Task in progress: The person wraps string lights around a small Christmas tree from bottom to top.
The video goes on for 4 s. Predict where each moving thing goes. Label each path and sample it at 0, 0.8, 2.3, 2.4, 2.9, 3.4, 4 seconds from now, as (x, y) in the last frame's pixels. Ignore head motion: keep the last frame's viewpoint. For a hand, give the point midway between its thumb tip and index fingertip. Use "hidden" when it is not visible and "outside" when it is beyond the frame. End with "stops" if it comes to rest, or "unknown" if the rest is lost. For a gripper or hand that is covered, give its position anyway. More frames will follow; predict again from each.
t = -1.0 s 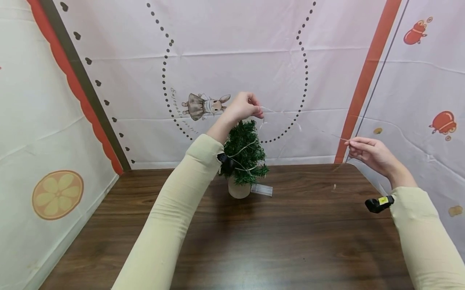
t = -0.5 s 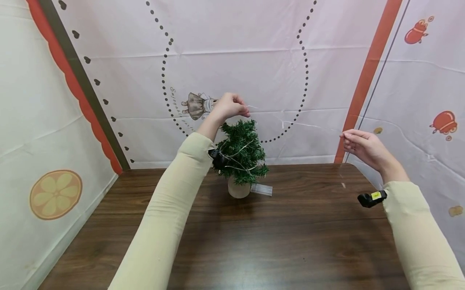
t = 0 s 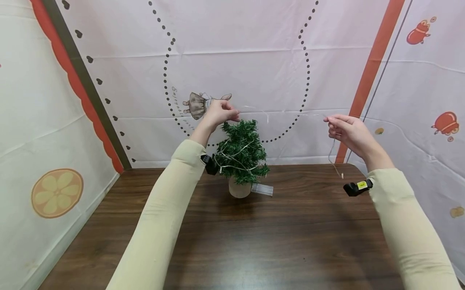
left hand: (234, 112) (223, 115) (212, 118) (211, 118) (212, 138) (223, 148) (228, 136)
right hand: (324, 121) (308, 114) (305, 107) (306, 109) (310, 127) (322, 138) (338, 141)

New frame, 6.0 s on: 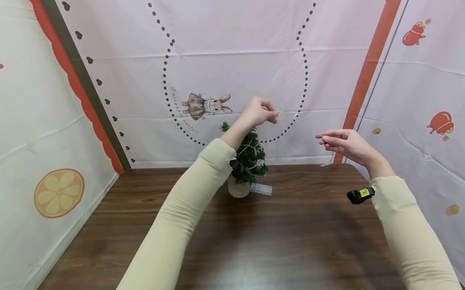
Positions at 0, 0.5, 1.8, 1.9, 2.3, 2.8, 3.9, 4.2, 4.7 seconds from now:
left hand: (275, 115) (252, 103) (225, 113) (222, 113) (215, 118) (210, 128) (211, 122) (212, 118) (210, 126)
right hand: (318, 140) (314, 137) (296, 127) (294, 127) (287, 125) (283, 125) (281, 116) (281, 113) (282, 121)

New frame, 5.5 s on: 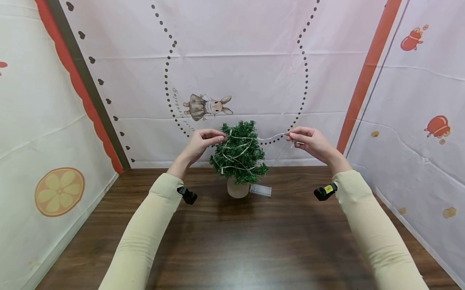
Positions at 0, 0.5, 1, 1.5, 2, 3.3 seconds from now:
left hand: (221, 137) (219, 127) (224, 125) stops
right hand: (287, 135) (286, 137) (275, 137) (266, 139) (260, 144) (256, 143)

